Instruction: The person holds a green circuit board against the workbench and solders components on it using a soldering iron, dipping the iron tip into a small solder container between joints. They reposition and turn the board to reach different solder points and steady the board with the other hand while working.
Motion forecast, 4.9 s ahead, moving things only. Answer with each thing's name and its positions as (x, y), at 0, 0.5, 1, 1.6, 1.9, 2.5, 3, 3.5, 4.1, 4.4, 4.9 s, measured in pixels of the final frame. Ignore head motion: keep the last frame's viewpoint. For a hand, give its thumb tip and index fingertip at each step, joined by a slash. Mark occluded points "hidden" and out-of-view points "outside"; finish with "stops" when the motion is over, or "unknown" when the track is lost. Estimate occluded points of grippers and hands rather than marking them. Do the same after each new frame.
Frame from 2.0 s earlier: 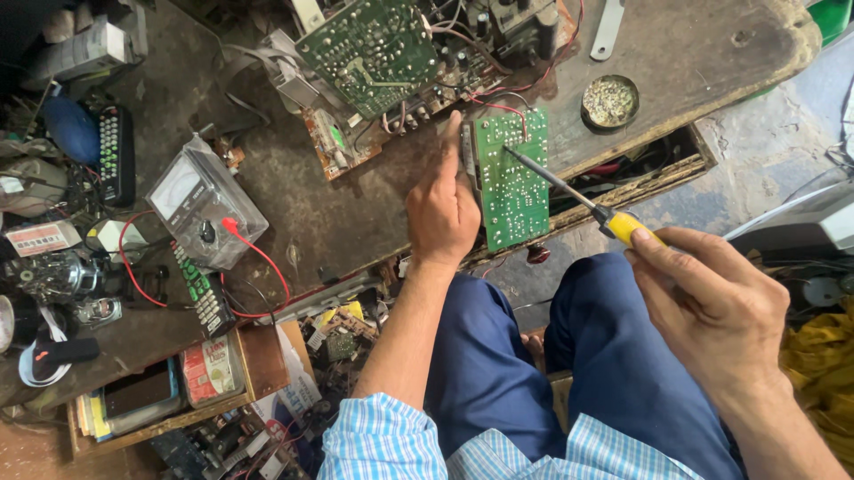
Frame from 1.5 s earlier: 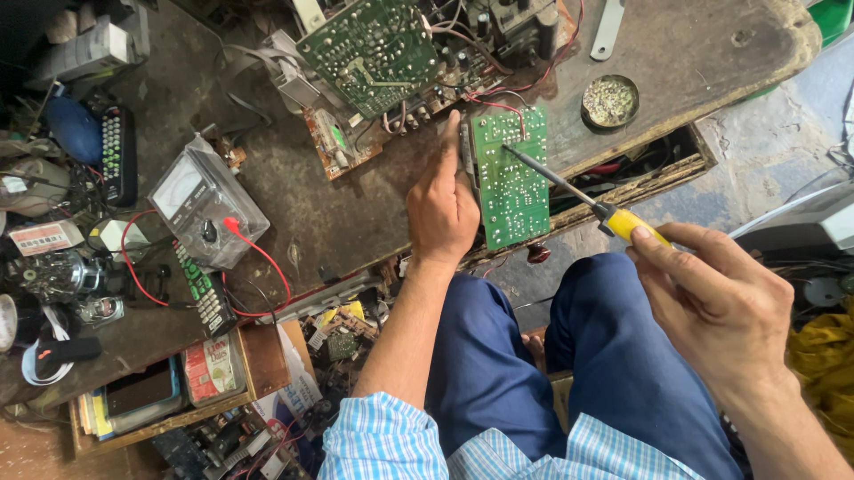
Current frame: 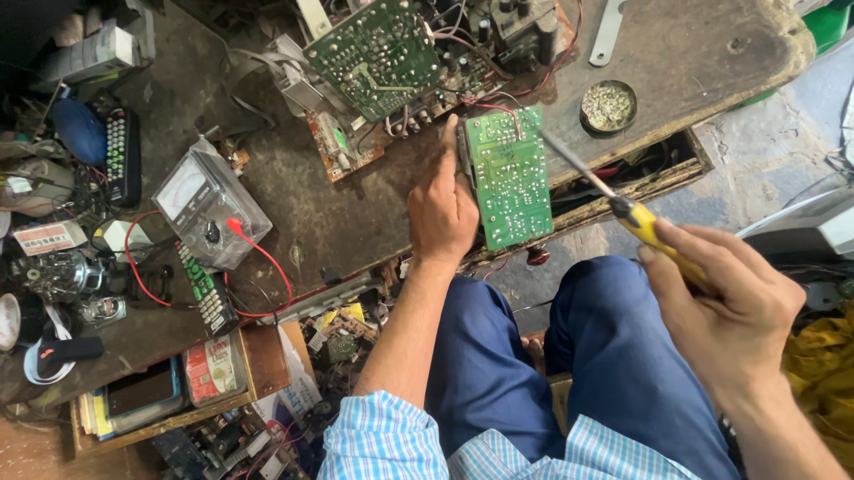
yellow-handled soldering iron: (624, 211) (579, 234) (573, 234) (575, 233) (577, 232) (575, 233) (573, 234) (574, 234) (574, 232) (622, 215) (677, 168)
right hand: (647, 252)/(660, 225) (607, 273)/(614, 245) (599, 269)/(602, 242) (599, 269)/(600, 244) (604, 268)/(606, 241) (601, 269)/(606, 242) (599, 271)/(604, 244) (599, 270)/(602, 244) (601, 269)/(602, 243) (648, 258)/(657, 223) (702, 217)/(717, 188)

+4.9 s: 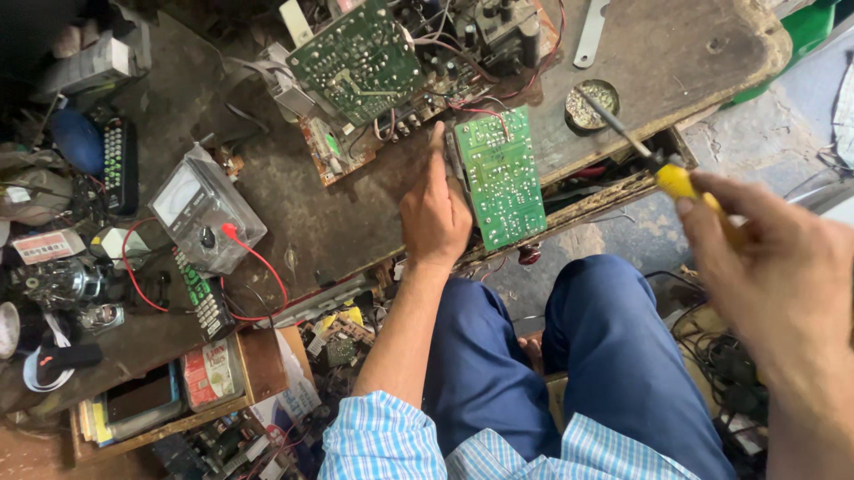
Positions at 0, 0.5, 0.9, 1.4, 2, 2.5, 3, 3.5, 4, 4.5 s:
yellow-handled soldering iron: (660, 165) (588, 222) (590, 215) (590, 214) (588, 219) (573, 229) (566, 235) (578, 231) (582, 228) (586, 219)
right hand: (686, 213)/(700, 185) (618, 264)/(627, 231) (616, 254)/(623, 225) (614, 253)/(621, 224) (613, 259)/(622, 229) (604, 262)/(604, 237) (596, 266)/(588, 247) (603, 269)/(613, 238) (605, 266)/(616, 237) (608, 261)/(614, 233)

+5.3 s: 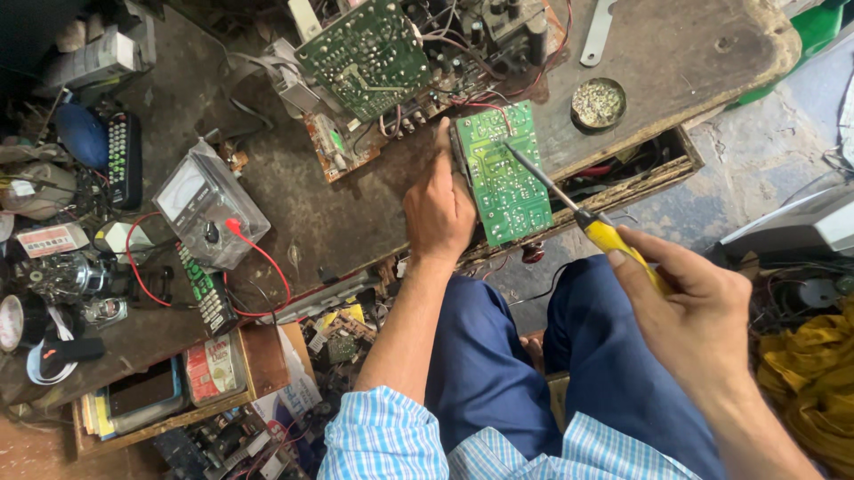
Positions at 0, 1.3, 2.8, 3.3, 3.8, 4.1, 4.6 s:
yellow-handled soldering iron: (588, 221) (558, 230) hidden hidden hidden hidden hidden
left hand: (449, 173)/(442, 117) (449, 172)/(442, 118) (443, 145)/(445, 120) (435, 155)/(438, 128) (440, 152)/(444, 130) stops
right hand: (619, 255)/(629, 226) (581, 269)/(581, 246) (547, 211)/(533, 194) (501, 213)/(495, 183) (573, 188)/(574, 171) (528, 199)/(527, 178) (473, 212)/(475, 192)

